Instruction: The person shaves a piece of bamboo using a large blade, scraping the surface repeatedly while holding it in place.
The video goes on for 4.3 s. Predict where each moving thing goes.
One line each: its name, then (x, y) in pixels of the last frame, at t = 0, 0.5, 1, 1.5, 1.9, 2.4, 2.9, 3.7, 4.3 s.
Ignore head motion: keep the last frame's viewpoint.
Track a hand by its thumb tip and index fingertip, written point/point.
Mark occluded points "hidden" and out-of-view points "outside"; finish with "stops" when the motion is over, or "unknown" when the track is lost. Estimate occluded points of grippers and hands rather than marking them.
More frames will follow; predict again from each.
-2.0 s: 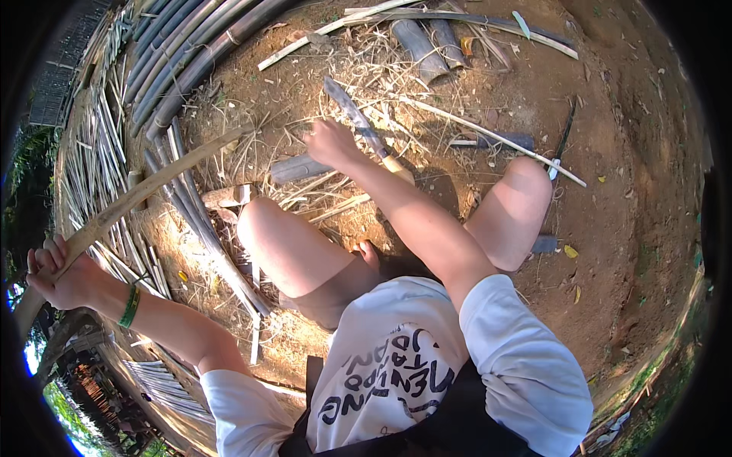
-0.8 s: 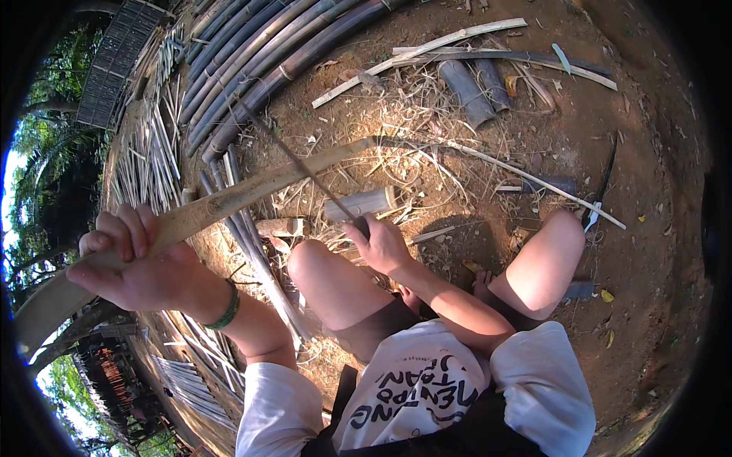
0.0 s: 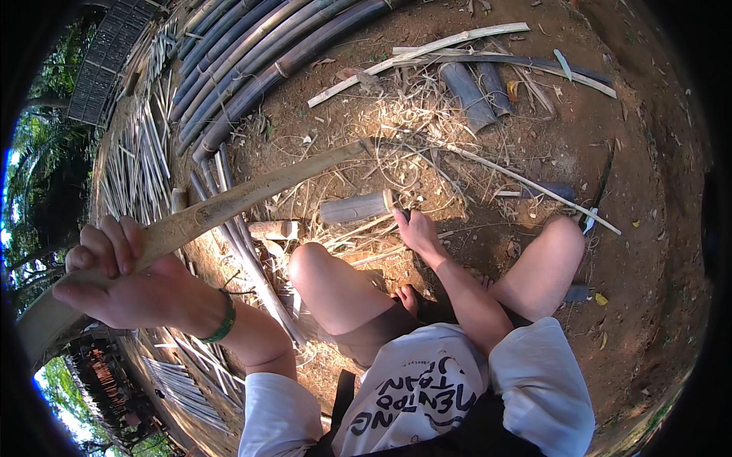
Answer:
machete with wooden handle: (387, 181) (378, 173) (348, 188) (352, 174) (382, 177) (386, 177) (388, 175) (381, 178) (361, 155)
long bamboo strip with dark skin: (226, 205) (230, 200) (224, 200) (223, 183) (224, 175) (219, 166) (219, 160) (214, 155) (212, 123)
left hand: (57, 291)/(90, 265) (56, 271)/(90, 252) (51, 257)/(84, 235) (45, 230)/(77, 208) (43, 223)/(80, 216) (40, 219)/(77, 207) (35, 196)/(76, 184) (34, 182)/(78, 146) (30, 163)/(80, 115)
right hand: (393, 213)/(407, 225) (379, 205)/(394, 218) (375, 223)/(390, 228) (381, 216)/(395, 223) (383, 208)/(398, 220) (393, 205)/(407, 217) (396, 200)/(409, 213) (389, 205)/(401, 220) (371, 201)/(381, 218)

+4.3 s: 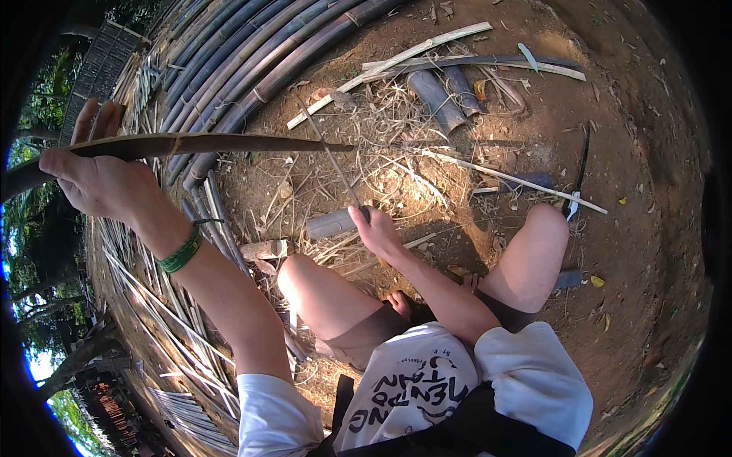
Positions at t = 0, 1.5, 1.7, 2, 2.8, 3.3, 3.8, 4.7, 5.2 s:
machete with wooden handle: (336, 167) (373, 175) (369, 179) (371, 184) (347, 183) (309, 190) (335, 192) (364, 179) (362, 186)
long bamboo strip with dark skin: (194, 143) (201, 139) (201, 132) (194, 110) (196, 137) (200, 148) stops
left hand: (41, 173)/(82, 136) (48, 155)/(88, 139) (51, 136)/(75, 131) (62, 97)/(79, 91) (59, 160)/(70, 160) (60, 172)/(72, 173) (61, 169)/(74, 165) (60, 174)/(79, 174) (62, 162)/(78, 163)
right hand: (350, 210)/(362, 226) (383, 200)/(398, 212) (376, 203)/(389, 217) (378, 206)/(383, 219) (342, 202)/(353, 225) (316, 214)/(328, 224) (341, 208)/(352, 228) (361, 199)/(372, 217) (361, 205)/(374, 219)

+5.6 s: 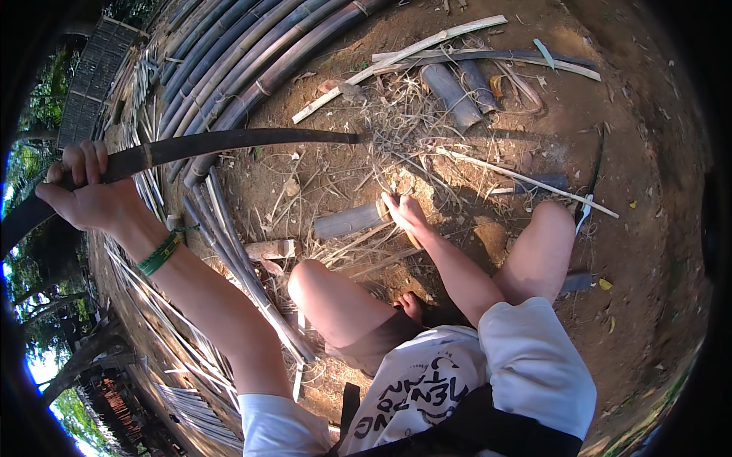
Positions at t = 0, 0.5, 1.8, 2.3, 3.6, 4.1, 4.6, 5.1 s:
machete with wooden handle: (377, 177) (378, 174) (405, 192) (421, 183) (472, 189) stops
long bamboo strip with dark skin: (197, 144) (198, 143) (237, 279) (244, 301) hidden hidden hidden hidden
wide bamboo slat with dark skin: (489, 54) (489, 54) (489, 54) (489, 54) (489, 54) (489, 54) (476, 54) (474, 56)
left hand: (40, 198)/(62, 174) (37, 198)/(62, 175) (193, 338)/(202, 327) (276, 375)/(270, 357) (339, 161)/(329, 154) (390, 80)/(378, 66) (375, 91)/(374, 82) (386, 96)/(377, 80)
right hand: (383, 199)/(394, 213) (376, 193)/(388, 209) (419, 229)/(432, 230) (428, 221)/(440, 220) (470, 235)/(483, 234) stops

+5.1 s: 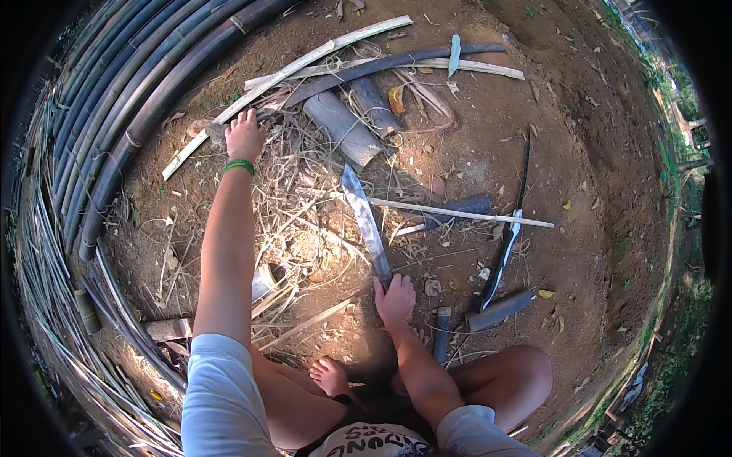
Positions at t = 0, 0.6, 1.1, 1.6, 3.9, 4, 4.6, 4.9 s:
machete with wooden handle: (368, 228) (366, 226) (351, 223) (179, 242) (189, 247) (216, 245) (273, 239) (234, 244)
wide bamboo slat with dark skin: (368, 66) (276, 77) hidden hidden hidden hidden hidden hidden
left hand: (260, 131)/(249, 112) (136, 147)/(135, 148) unknown
right hand: (377, 281)/(394, 282) (376, 278)/(393, 279) (350, 273)/(359, 286) (246, 341)/(269, 350) (263, 307)/(274, 308) (271, 295)/(281, 297) (295, 270)/(306, 277) (278, 285)/(288, 285)

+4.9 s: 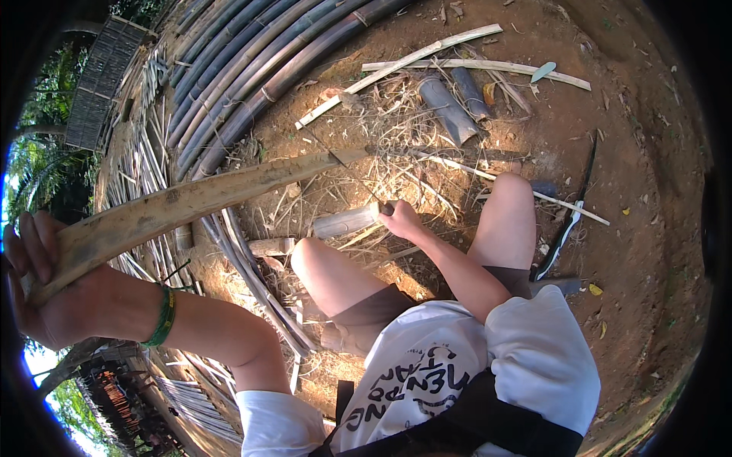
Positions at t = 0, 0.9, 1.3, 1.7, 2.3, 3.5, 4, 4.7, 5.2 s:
machete with wooden handle: (357, 179) (379, 197) (390, 182) (390, 185) (237, 162) (283, 151) (362, 172) (333, 151) (357, 157)
wide bamboo slat with dark skin: (197, 198) (182, 232) (197, 227) (182, 202) (147, 175) (159, 191) (176, 195) (197, 177) (195, 171)
right hand: (385, 216)/(391, 219) (385, 220)/(392, 225) (392, 211)/(401, 219) (398, 210)/(406, 219) (309, 251)/(325, 253) (338, 249)/(351, 253) (370, 227)/(380, 235) (362, 216)/(371, 222) (363, 210)/(374, 220)

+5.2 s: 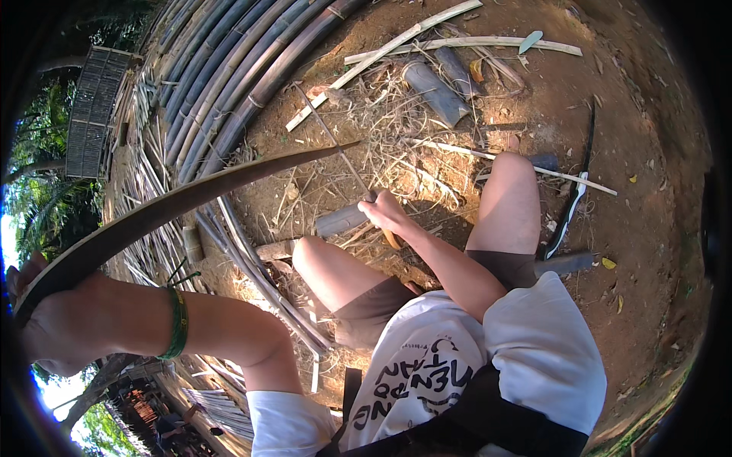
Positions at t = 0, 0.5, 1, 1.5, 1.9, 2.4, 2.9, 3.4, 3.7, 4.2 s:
machete with wooden handle: (343, 155) (347, 171) (383, 184) (386, 180) (305, 74) (307, 94) (208, 176) (130, 252) (128, 235) (237, 158)
wide bamboo slat with dark skin: (177, 201) (178, 210) (180, 205) (163, 180) (108, 196) (100, 229) (101, 245) (99, 292) (111, 274) (124, 253)
right hand: (357, 207)/(369, 216) (360, 207)/(372, 214) (385, 201)/(395, 203) (392, 197)/(401, 206) (318, 167)/(327, 162) (326, 171)/(344, 183) (291, 271)/(310, 278) (236, 319)/(270, 321) (238, 323)/(273, 311) (308, 238)/(328, 257)

